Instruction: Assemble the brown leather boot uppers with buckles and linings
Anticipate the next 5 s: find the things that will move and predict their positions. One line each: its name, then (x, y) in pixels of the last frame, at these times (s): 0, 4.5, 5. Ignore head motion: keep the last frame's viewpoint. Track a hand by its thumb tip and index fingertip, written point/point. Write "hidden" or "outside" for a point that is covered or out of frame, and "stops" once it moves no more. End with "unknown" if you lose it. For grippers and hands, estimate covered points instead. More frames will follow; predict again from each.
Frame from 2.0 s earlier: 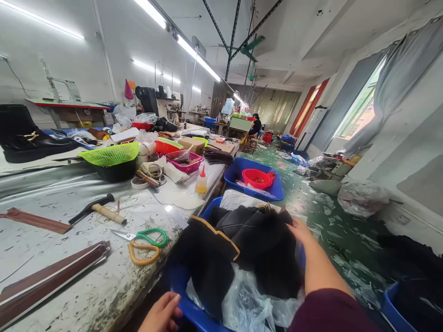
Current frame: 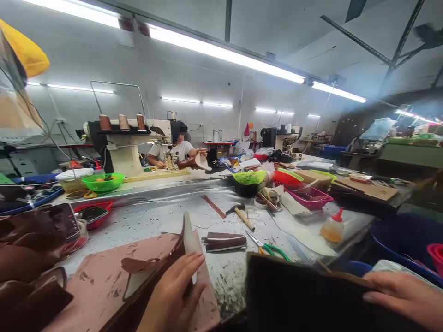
brown leather boot upper: (158, 275) hidden (183, 288)
narrow brown leather strip: (213, 206) (222, 215) (220, 221)
right hand: (354, 300)/(359, 313) (230, 224)/(230, 227) (214, 234)/(212, 236)

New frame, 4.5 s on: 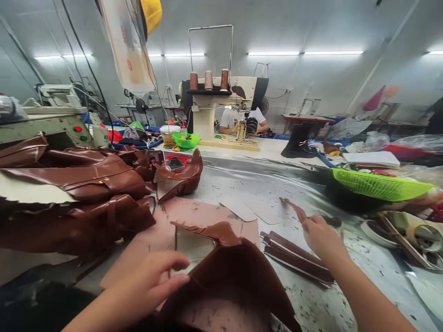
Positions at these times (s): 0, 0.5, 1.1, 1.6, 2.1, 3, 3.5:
brown leather boot upper: hidden (231, 269) (202, 290) (211, 293) (220, 300) (224, 294) (223, 285)
narrow brown leather strip: (298, 211) (299, 225) stops
right hand: (303, 226)/(301, 229) (280, 230)/(274, 228) (206, 331)/(217, 278) (229, 291)/(224, 279) (216, 311)/(212, 280) (222, 303)/(222, 281) (290, 284)/(290, 294)

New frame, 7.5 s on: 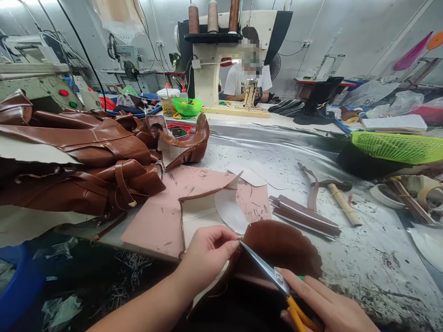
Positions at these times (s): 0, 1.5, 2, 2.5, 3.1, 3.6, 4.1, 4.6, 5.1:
scissors with green and orange handles: (284, 287) hidden hidden (276, 284) (275, 284) (271, 284) (269, 281) (268, 279) (266, 279)
left hand: (240, 245)/(240, 248) (242, 240)/(236, 244) (241, 239)/(235, 241) (242, 240)/(237, 242) stops

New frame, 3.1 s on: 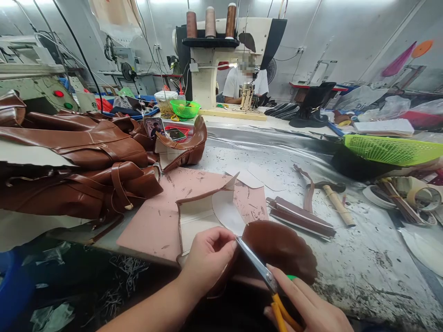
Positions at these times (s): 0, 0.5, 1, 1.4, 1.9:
scissors with green and orange handles: (273, 286) (269, 286) (267, 283) stops
right hand: (275, 307)/(268, 268) (269, 305)/(264, 272) (263, 298)/(261, 262) (262, 296)/(261, 260) (261, 295)/(259, 263)

